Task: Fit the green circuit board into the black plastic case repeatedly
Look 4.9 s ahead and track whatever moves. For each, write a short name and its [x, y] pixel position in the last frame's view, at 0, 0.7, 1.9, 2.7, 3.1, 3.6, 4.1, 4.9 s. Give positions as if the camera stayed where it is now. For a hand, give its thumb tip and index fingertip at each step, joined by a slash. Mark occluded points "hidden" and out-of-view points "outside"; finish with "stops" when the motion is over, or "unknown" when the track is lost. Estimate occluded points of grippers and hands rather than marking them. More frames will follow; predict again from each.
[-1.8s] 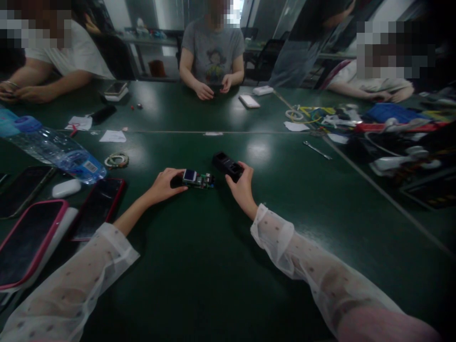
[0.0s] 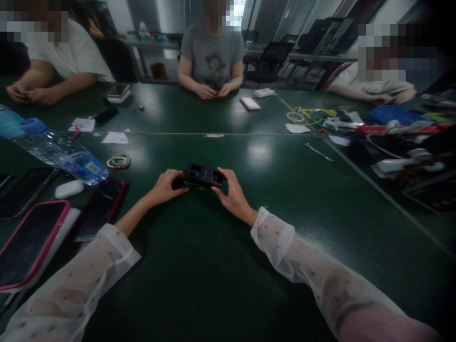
black plastic case: [205, 176] [201, 180] [202, 181] [203, 181] [204, 179] [210, 173] [231, 171] [230, 171]
right hand: [215, 188]/[217, 168] [211, 190]/[217, 166] [211, 193]/[212, 171] [212, 191]/[213, 174] [213, 190]/[214, 172] [217, 185]/[222, 167] [235, 180]/[242, 166] [233, 181]/[242, 166]

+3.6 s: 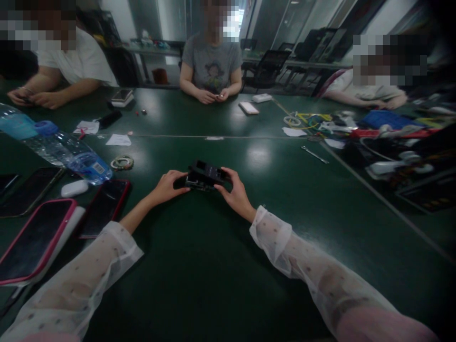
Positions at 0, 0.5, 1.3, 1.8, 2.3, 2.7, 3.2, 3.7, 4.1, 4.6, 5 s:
black plastic case: [210, 174] [230, 172] [230, 172] [230, 172] [230, 172] [230, 172] [230, 172] [230, 172] [230, 172] [231, 168] [209, 174]
right hand: [217, 185]/[221, 168] [234, 181]/[241, 168] [232, 182]/[241, 167] [233, 182]/[241, 168] [234, 181]/[242, 166] [234, 181]/[241, 167] [234, 181]/[242, 166] [234, 181]/[241, 167] [234, 181]/[241, 167] [236, 179]/[244, 165] [216, 186]/[222, 168]

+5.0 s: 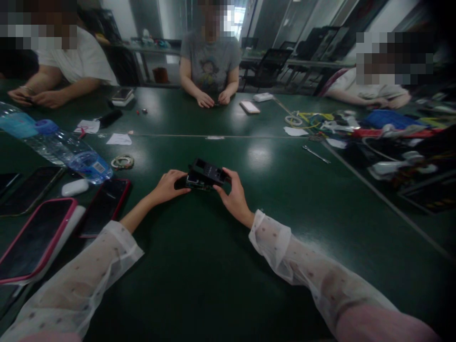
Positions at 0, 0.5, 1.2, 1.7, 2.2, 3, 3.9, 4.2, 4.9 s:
black plastic case: [210, 174] [206, 177] [204, 181] [204, 181] [204, 182] [204, 182] [222, 167] [234, 172] [230, 174]
right hand: [217, 185]/[223, 168] [215, 188]/[218, 169] [215, 188]/[220, 169] [212, 191]/[215, 171] [213, 191]/[215, 173] [213, 192]/[215, 174] [228, 180]/[237, 164] [236, 182]/[244, 169] [234, 184]/[239, 169]

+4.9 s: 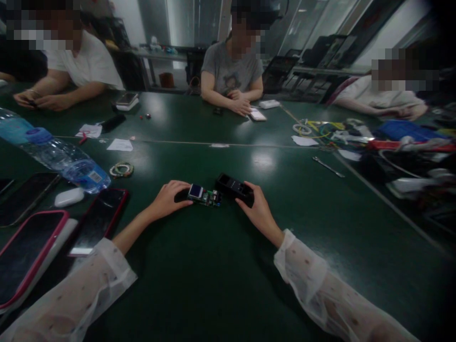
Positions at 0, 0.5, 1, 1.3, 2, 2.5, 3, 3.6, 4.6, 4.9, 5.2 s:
black plastic case: [234, 188] [238, 187] [236, 188] [237, 188] [240, 181] [210, 193] [210, 192] [207, 192] [202, 198] stops
right hand: [238, 199]/[244, 183] [240, 198]/[247, 184] [239, 199]/[246, 184] [239, 199]/[248, 182] [244, 194]/[253, 178] [221, 204]/[223, 183] [220, 203]/[221, 182] [219, 204]/[219, 183] [216, 211]/[213, 192] stops

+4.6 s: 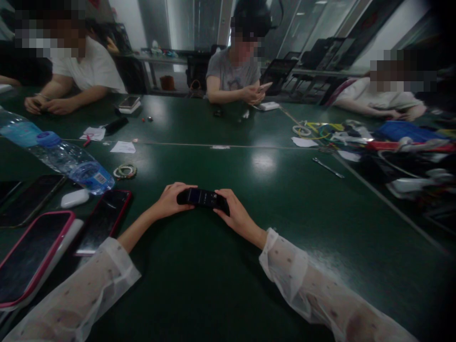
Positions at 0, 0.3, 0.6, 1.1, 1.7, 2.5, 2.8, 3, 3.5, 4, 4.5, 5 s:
black plastic case: [204, 199] [205, 198] [205, 198] [205, 197] [206, 198] [205, 197] [205, 198] [209, 196] [232, 180] [233, 184] stops
right hand: [217, 211]/[215, 192] [217, 210]/[215, 191] [217, 209]/[215, 191] [217, 210]/[216, 190] [216, 210]/[216, 189] [216, 210]/[214, 189] [216, 209]/[215, 189] [218, 208]/[218, 188] [234, 194]/[245, 178] stops

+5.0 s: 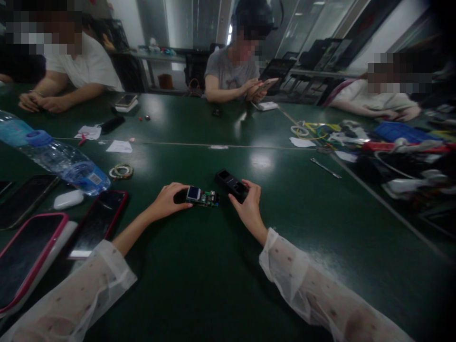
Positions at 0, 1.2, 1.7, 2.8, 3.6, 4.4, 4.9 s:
black plastic case: [232, 185] [229, 181] [210, 191] [204, 198] stops
right hand: [233, 195]/[243, 181] [233, 193]/[242, 178] [219, 204]/[221, 184] [213, 212]/[212, 190] [216, 209]/[214, 190] stops

